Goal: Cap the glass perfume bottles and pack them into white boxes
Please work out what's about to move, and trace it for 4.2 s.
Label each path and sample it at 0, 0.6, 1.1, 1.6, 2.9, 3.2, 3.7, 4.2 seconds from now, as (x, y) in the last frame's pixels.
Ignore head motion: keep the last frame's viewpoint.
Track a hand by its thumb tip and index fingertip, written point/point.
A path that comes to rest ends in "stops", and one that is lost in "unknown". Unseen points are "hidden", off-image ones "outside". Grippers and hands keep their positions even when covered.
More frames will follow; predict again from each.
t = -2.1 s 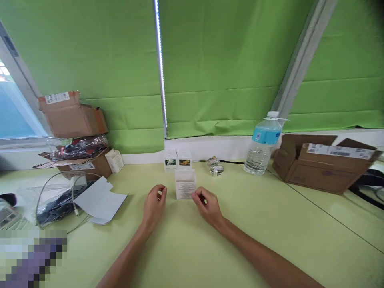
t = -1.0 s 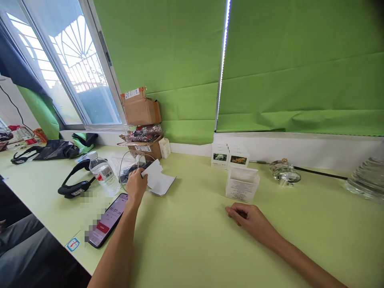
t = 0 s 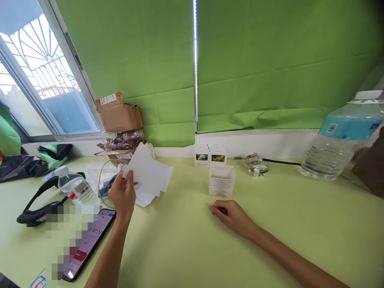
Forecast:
white paper box insert: (148, 171) (195, 194) (201, 201) (202, 204) (205, 207) (217, 187) (240, 162) (237, 164)
white perfume box with flower picture: (222, 182) (222, 182) (222, 182) (222, 182) (222, 182) (223, 185) (224, 189) (229, 192)
left hand: (132, 175)/(132, 172) (178, 190)/(180, 186) (188, 194)/(186, 190) (194, 202)/(194, 195) (200, 206)/(201, 198) (192, 194)/(190, 189) (226, 182)/(222, 170) (228, 184)/(224, 175)
right hand: (212, 207)/(222, 220) (212, 204)/(206, 204) (215, 202)/(216, 212) (214, 206)/(209, 205) (217, 211)/(212, 205) (232, 192)/(225, 188) (258, 166)/(249, 165) (254, 167)/(244, 164)

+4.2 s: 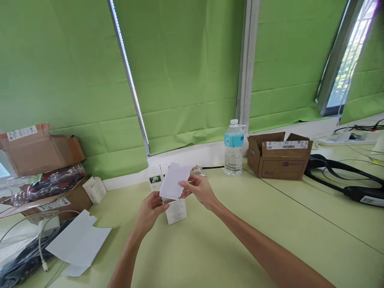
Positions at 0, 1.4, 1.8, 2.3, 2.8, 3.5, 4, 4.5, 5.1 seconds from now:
white paper box insert: (175, 182) (174, 188) (172, 190) (172, 194) (172, 193) hidden hidden hidden hidden
white perfume box with flower picture: (176, 210) (175, 210) (175, 210) (175, 209) (175, 207) (164, 199) stops
round glass perfume bottle: (200, 177) (200, 177) (200, 177) (200, 177) (200, 177) (200, 177) (201, 175) (201, 178) (194, 206)
small silver perfume cap: (199, 182) (199, 182) (199, 182) (199, 182) (199, 182) (199, 182) (199, 182) (200, 184) (201, 215)
left hand: (169, 204)/(168, 195) (167, 204)/(165, 201) (167, 205)/(164, 198) (167, 204)/(163, 197) (169, 209)/(165, 193) (162, 209)/(160, 200) (161, 206)/(156, 199) (161, 209)/(154, 224) (181, 219)/(180, 212)
right hand: (183, 184)/(179, 181) (181, 183)/(178, 175) (182, 183)/(177, 180) (180, 186)/(177, 186) (184, 183)/(181, 182) (208, 180)/(207, 176) (204, 177)/(202, 170) (203, 181)/(202, 177) (201, 210)/(197, 203)

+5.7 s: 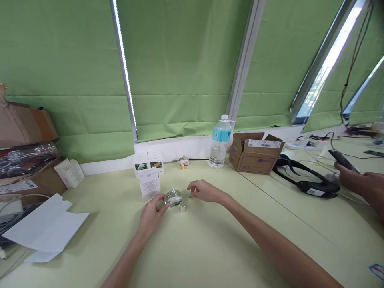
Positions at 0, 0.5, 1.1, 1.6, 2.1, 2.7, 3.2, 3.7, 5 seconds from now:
small silver perfume cap: (182, 207) (182, 207) (182, 207) (182, 207) (182, 207) (182, 207) (181, 207) (182, 205) (171, 190)
right hand: (193, 194)/(188, 192) (188, 193)/(185, 194) (173, 188)/(171, 188) (171, 189)/(173, 193) (171, 191)/(172, 196) (169, 192)/(175, 198) (181, 208)/(187, 205) (187, 205)/(188, 204) (181, 194)/(170, 186)

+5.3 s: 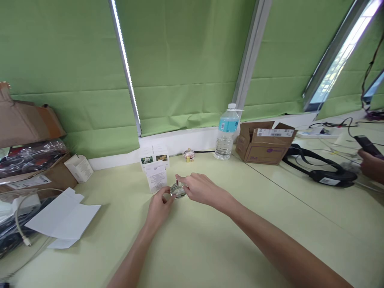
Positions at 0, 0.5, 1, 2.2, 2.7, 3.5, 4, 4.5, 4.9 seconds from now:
white perfume box with flower picture: (157, 178) (157, 178) (157, 178) (164, 188) (172, 189) stops
round glass perfume bottle: (178, 190) (178, 191) (179, 191) (170, 178) (170, 174) (171, 181) (171, 181) (169, 181) hidden
small silver perfume cap: (179, 183) (179, 183) (179, 181) (182, 167) (180, 169) (177, 175) hidden hidden hidden
left hand: (174, 196)/(175, 192) (174, 196)/(174, 192) (171, 194)/(169, 186) (158, 182)/(160, 178) (165, 185)/(167, 183) (169, 188)/(169, 177) stops
right hand: (187, 187)/(178, 181) (183, 185)/(179, 181) (182, 192)/(185, 189) (178, 179)/(179, 176) (178, 177)/(178, 174) (176, 181)/(176, 180) (174, 183)/(174, 180) (175, 182)/(172, 185) (172, 187)/(172, 189)

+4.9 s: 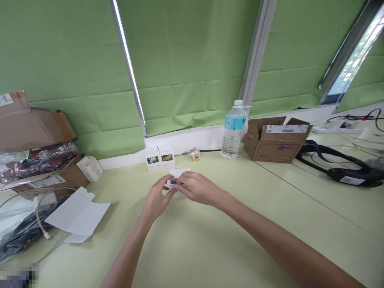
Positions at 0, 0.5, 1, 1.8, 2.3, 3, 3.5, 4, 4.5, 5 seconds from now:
left hand: (175, 188)/(175, 177) (175, 188)/(175, 177) (176, 187)/(170, 177) (173, 186)/(174, 179) (171, 180)/(173, 177) (169, 179)/(169, 177) (171, 182)/(172, 176) stops
right hand: (177, 186)/(178, 188) (177, 188)/(177, 189) (181, 187)/(183, 189) (185, 176)/(183, 180) (186, 173)/(183, 173) (184, 174)/(180, 175) (185, 178)/(180, 176) (187, 178)/(181, 177) (189, 177)/(182, 178) unknown

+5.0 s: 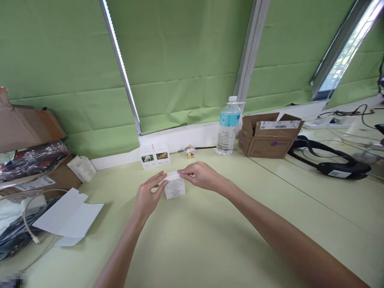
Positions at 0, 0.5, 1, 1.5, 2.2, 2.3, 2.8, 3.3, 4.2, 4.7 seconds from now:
white perfume box with flower picture: (175, 186) (174, 186) (175, 186) (175, 186) (174, 186) (172, 185) (168, 186) (159, 183) (145, 162) (146, 163)
left hand: (167, 183)/(168, 176) (166, 184)/(168, 176) (166, 186)/(169, 177) (167, 187)/(169, 180) (166, 182)/(165, 174) (168, 186)/(164, 172) (168, 193)/(165, 185) (156, 186)/(153, 182) (139, 182)/(141, 186) (140, 182)/(141, 186)

